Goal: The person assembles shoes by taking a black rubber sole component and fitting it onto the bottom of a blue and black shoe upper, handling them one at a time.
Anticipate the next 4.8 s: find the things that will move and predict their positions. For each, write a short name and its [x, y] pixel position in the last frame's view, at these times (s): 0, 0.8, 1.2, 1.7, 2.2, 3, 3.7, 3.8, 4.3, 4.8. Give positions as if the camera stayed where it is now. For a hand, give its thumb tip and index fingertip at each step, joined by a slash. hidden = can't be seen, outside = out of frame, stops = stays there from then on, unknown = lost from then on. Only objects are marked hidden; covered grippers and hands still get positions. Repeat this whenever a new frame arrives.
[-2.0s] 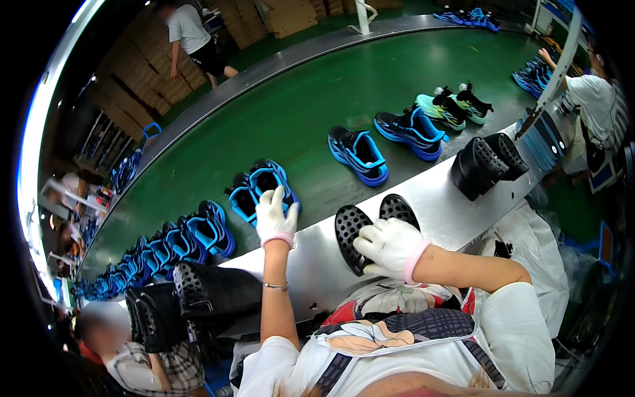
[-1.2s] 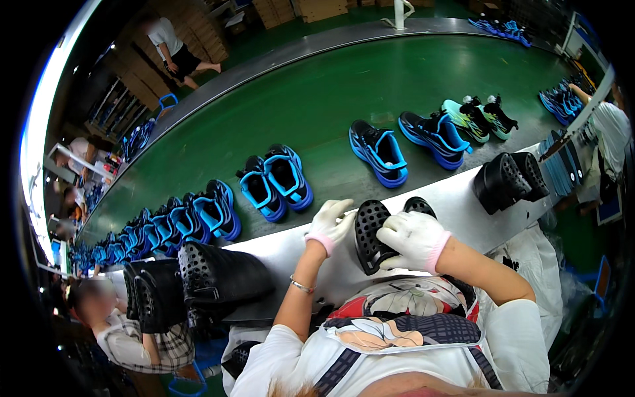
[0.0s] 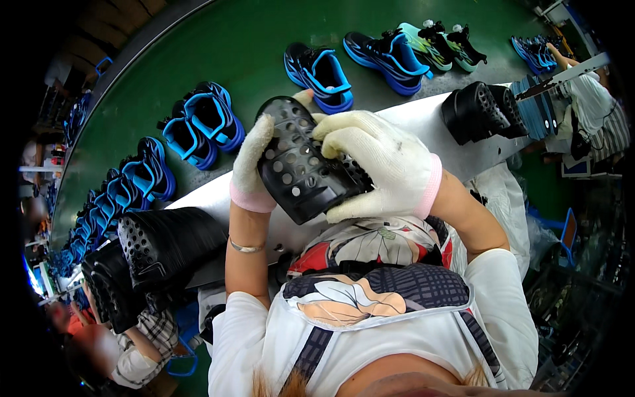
black perforated shoe insert: [303, 159] [345, 90] [318, 75] hidden hidden hidden hidden hidden hidden hidden
blue and black sneaker: [317, 77] [311, 74] [317, 84] [307, 77] [302, 76] [287, 82] [306, 85] stops
left hand: [262, 112]/[309, 97] [311, 75]/[291, 58] [296, 54]/[293, 60] [323, 94]/[313, 89] [339, 116]/[332, 111] [325, 118]/[315, 115] [317, 124]/[307, 97] [316, 139]/[307, 116] [331, 148]/[352, 142] [344, 152]/[358, 145]
right hand: [336, 207]/[333, 149] [361, 104]/[386, 96] [328, 78]/[349, 70] [312, 85]/[323, 84] [302, 88]/[305, 85] [284, 88]/[290, 89] [379, 198]/[371, 162] [381, 201]/[376, 166] [403, 192]/[403, 168] [413, 191]/[414, 169]

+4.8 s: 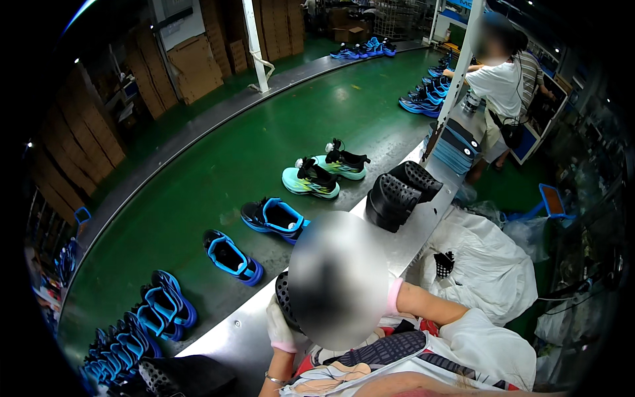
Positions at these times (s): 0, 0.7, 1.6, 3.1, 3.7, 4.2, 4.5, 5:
black perforated shoe insert: hidden [335, 261] [276, 260] hidden hidden hidden hidden hidden
blue and black sneaker: [274, 219] [274, 219] [274, 219] [259, 228] [258, 232] [259, 240] [238, 244] [237, 248]
left hand: [278, 301]/[291, 289] [265, 297]/[265, 287] [277, 267]/[274, 241] [300, 245]/[291, 236] [300, 248]/[288, 241] [284, 255]/[275, 254] [255, 259]/[245, 252] [291, 275]/[286, 265]
right hand: [345, 309]/[338, 291] [357, 292]/[355, 262] [309, 288]/[306, 259] [276, 234]/[276, 229] [267, 237]/[266, 233] [284, 247]/[283, 238] [314, 254]/[310, 243] [342, 263]/[337, 255]

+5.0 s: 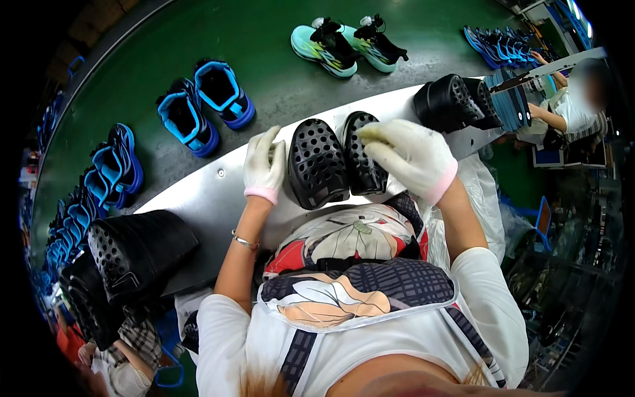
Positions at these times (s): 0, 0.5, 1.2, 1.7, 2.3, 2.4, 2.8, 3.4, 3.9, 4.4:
mint green and black sneaker: [323, 50] [323, 50] [323, 50] [324, 47] [322, 41] [324, 43] [323, 60] [316, 62] [335, 34] [335, 34]
black perforated shoe insert: [462, 98] [462, 98] [462, 98] [462, 98] [462, 95] [463, 95] [462, 96] [476, 86] [331, 82] [304, 76]
left hand: [281, 141]/[278, 126] [284, 147]/[288, 137] [284, 141]/[284, 131] [346, 73]/[342, 52] [327, 35]/[323, 34] [329, 42]/[324, 39] [328, 78]/[327, 64] [320, 91]/[317, 65] [305, 47]/[335, 46] [283, 55]/[295, 53]
right hand: [371, 150]/[365, 136] [341, 201]/[340, 166] [466, 130]/[466, 125] [477, 124]/[478, 105] [475, 123]/[471, 102] [474, 122]/[470, 100] [471, 119]/[465, 101] [479, 117]/[482, 93] [360, 114]/[351, 76] [320, 97]/[334, 88]

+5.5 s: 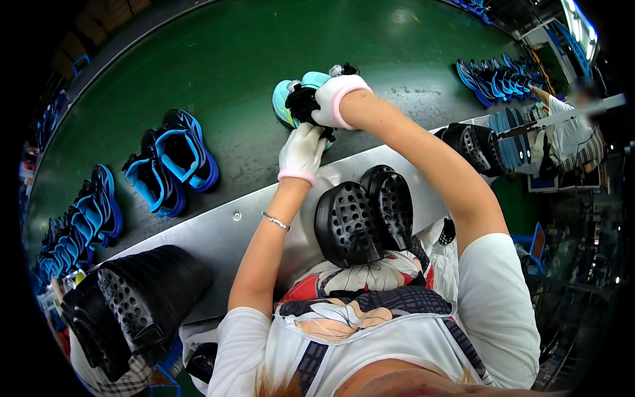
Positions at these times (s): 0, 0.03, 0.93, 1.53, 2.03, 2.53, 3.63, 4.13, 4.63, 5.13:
mint green and black sneaker: [300, 109] [299, 109] [288, 106] [285, 115] [282, 116] [286, 122] [288, 128] [285, 127] [278, 127] [273, 128]
black perforated shoe insert: [490, 147] [490, 147] [490, 147] [490, 147] [490, 147] [490, 147] [487, 152] [487, 151] [487, 152] [507, 141]
left hand: [324, 140]/[321, 134] [323, 141]/[320, 135] [311, 147]/[309, 138] [309, 153]/[303, 146] [306, 152]/[302, 147] [296, 150]/[291, 140] [278, 132]/[259, 114] [271, 133]/[259, 108] [261, 130]/[249, 103] [257, 128]/[249, 116]
right hand: [318, 115]/[336, 111] [317, 116]/[336, 111] [303, 131]/[298, 120] [297, 130]/[289, 122] [295, 130]/[291, 123] [315, 138]/[319, 132] [495, 174]/[500, 163] [492, 178]/[499, 162] [493, 181]/[500, 164] [501, 177]/[516, 160]

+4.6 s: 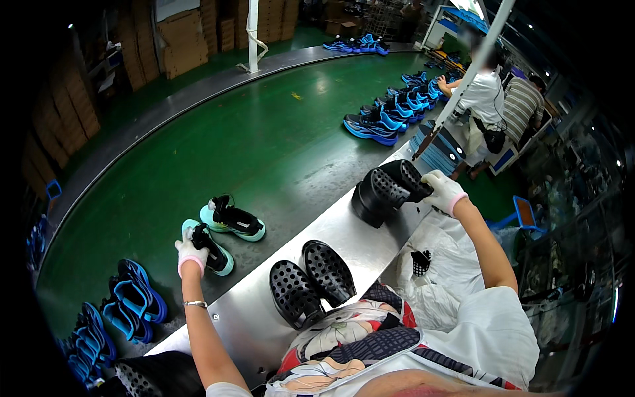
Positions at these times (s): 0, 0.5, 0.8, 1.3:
black perforated shoe insert: [410, 178] [416, 160] [331, 197] [245, 247]
left hand: [203, 251]/[186, 230] [201, 251]/[192, 241] [201, 237]/[188, 226] [241, 252]/[246, 228]
right hand: [427, 201]/[425, 181] [422, 196]/[429, 171] [354, 235]/[352, 204] [284, 275]/[268, 245]

